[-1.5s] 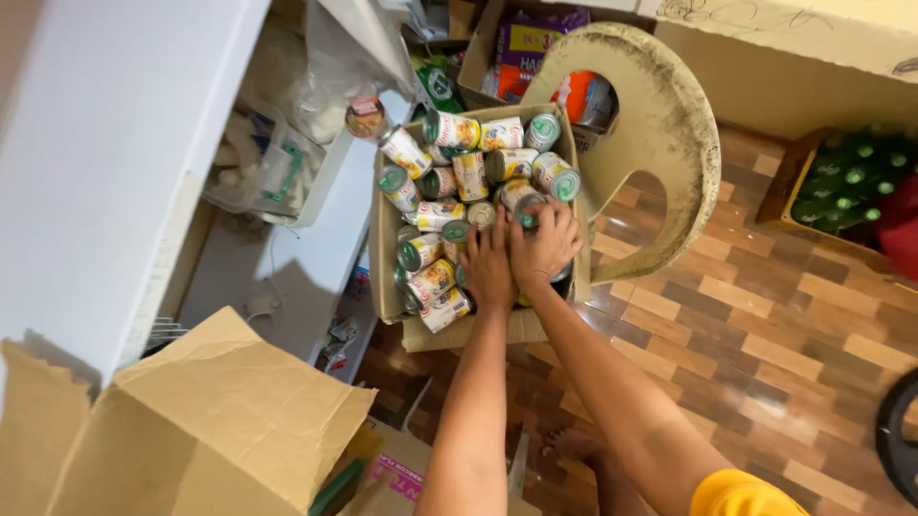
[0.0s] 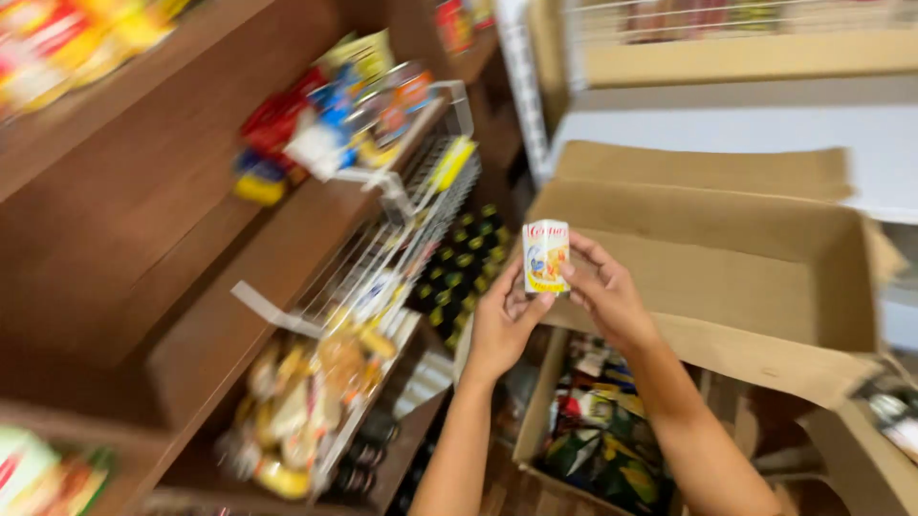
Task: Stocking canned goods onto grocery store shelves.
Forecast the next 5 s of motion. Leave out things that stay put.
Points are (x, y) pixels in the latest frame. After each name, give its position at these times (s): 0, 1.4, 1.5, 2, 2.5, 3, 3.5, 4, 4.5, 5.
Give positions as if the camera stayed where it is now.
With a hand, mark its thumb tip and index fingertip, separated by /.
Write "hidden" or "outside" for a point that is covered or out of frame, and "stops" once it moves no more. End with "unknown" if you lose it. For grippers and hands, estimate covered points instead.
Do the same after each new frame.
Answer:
white Century Tuna can: (545, 257) outside outside outside outside outside outside outside outside outside
left hand: (548, 298)/(525, 256) outside outside outside outside outside outside outside outside outside
right hand: (567, 267)/(564, 238) outside outside outside outside outside outside outside outside outside

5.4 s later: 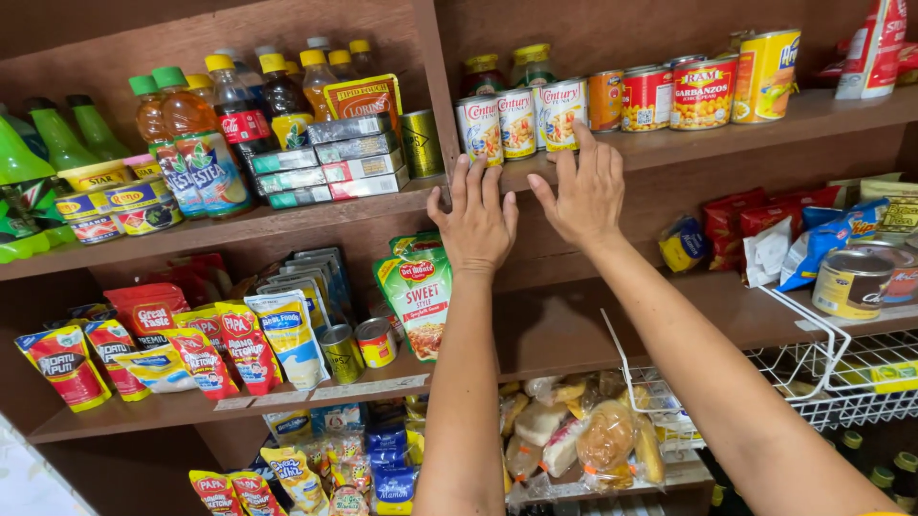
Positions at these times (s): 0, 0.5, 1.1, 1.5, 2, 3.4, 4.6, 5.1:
white Century Tuna can: hidden hidden hidden hidden hidden hidden outside (651, 197)
left hand: (510, 193)/(494, 168) (547, 251)/(521, 211) outside unknown
right hand: (528, 176)/(555, 156) (611, 225)/(630, 192) outside outside unknown

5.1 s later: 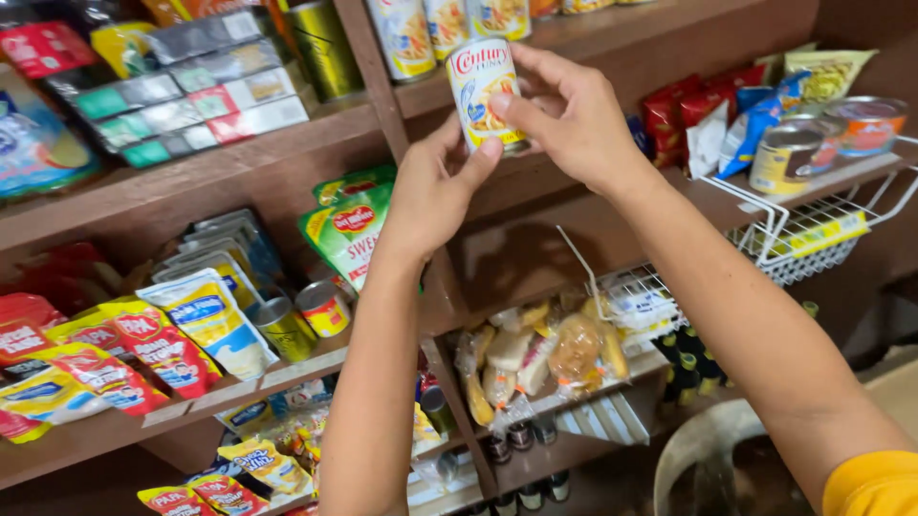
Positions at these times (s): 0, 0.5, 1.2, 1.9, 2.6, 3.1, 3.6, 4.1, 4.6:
white Century Tuna can: (486, 96) (407, 10) (388, 18) (377, 12) (378, 12) (383, 13) (387, 14) (414, 17) hidden
left hand: (499, 144)/(495, 116) (418, 57)/(377, 9) (402, 68)/(378, 49) (390, 68)/(372, 47) (386, 74)/(376, 47) (388, 71)/(363, 55) (397, 64)/(343, 40) (446, 108)/(383, 62) (833, 270)/(838, 243)
right hand: (497, 106)/(504, 49) (419, 26)/outside (396, 41)/outside (387, 42)/outside (391, 46)/(397, 8) (401, 43)/(400, 3) (411, 46)/(400, 9) (509, 96)/(553, 27) (863, 327)/(881, 293)

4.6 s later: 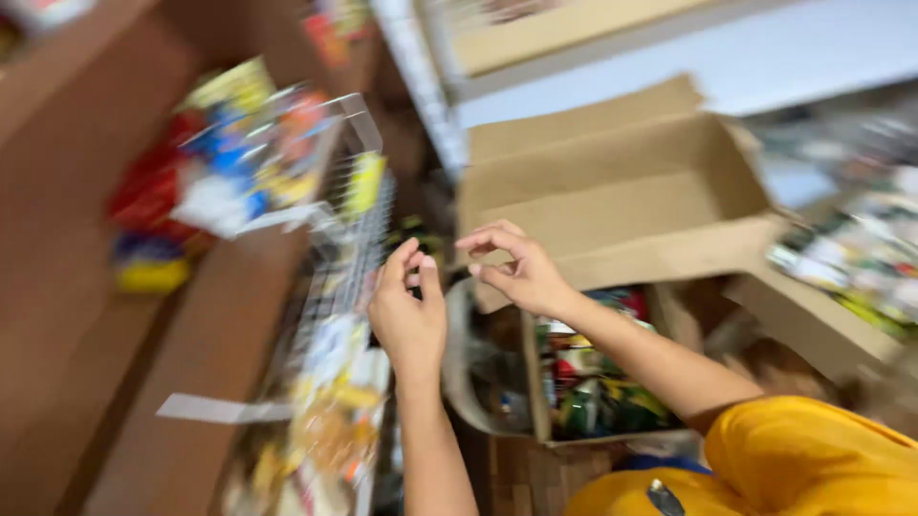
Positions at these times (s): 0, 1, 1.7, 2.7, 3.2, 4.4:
white Century Tuna can: hidden outside outside outside (651, 154) outside
left hand: (429, 261)/(412, 241) outside outside (903, 188)/(898, 165) (651, 172)/(630, 152) outside
right hand: (478, 271)/(462, 246) outside outside outside (681, 158)/(670, 138) outside

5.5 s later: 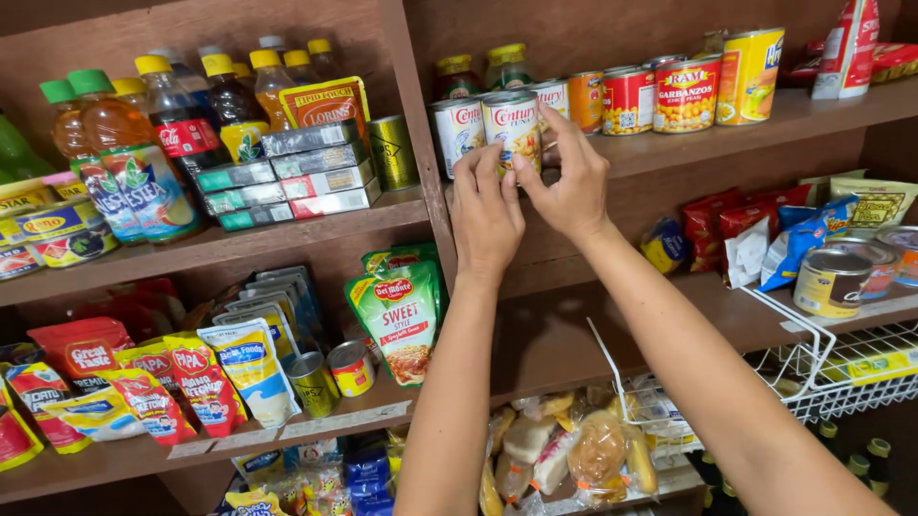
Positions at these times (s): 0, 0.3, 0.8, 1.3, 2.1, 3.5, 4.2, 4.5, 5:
white Century Tuna can: (512, 133) (510, 134) (513, 132) (525, 127) (502, 137) (496, 139) (532, 132) stops
white Century Tuna can: (552, 109) (552, 109) (552, 109) (552, 109) (552, 109) (570, 119) (590, 115) (608, 109) (604, 113)
left hand: (511, 171)/(493, 139) (510, 173)/(495, 144) (508, 175)/(493, 139) (515, 175)/(508, 153) (512, 175)/(447, 126) (477, 168)/(470, 134) (515, 91)/(511, 90) (504, 97)/(514, 89) (545, 103)/(520, 89)
right hand: (515, 154)/(543, 101) (518, 154)/(540, 105) (517, 156)/(539, 105) (523, 150)/(546, 103) (496, 162)/(528, 107) (555, 116)/(588, 74) (547, 110)/(549, 82) (558, 102)/(570, 86) (581, 88)/(577, 77)

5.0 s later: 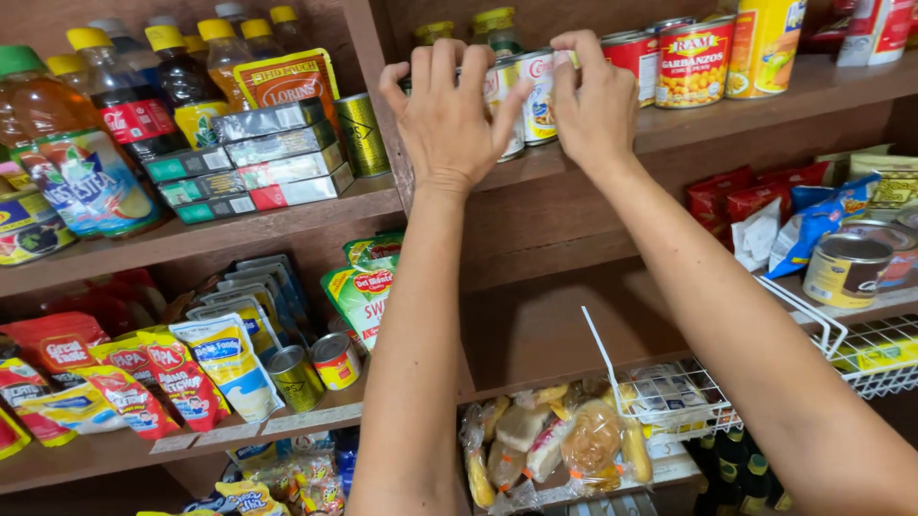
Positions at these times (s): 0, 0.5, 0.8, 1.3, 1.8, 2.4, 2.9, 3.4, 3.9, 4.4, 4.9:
white Century Tuna can: (503, 110) (498, 101) (499, 109) (497, 108) (497, 111) (552, 109) hidden hidden hidden hidden hidden
white Century Tuna can: (577, 86) (562, 75) (562, 75) (531, 91) (529, 93) (603, 89) hidden hidden hidden hidden hidden
left hand: (515, 75)/(485, 59) (537, 101)/(480, 59) (527, 101)/(483, 64) (525, 98)/(479, 64) (531, 98)/(480, 61) (678, 223)/(660, 199) outside unknown
right hand: (560, 57)/(557, 44) (520, 121)/(500, 81) (544, 77)/(533, 39) (526, 108)/(538, 71) (529, 118)/(560, 43) (747, 155)/(784, 113) outside unknown

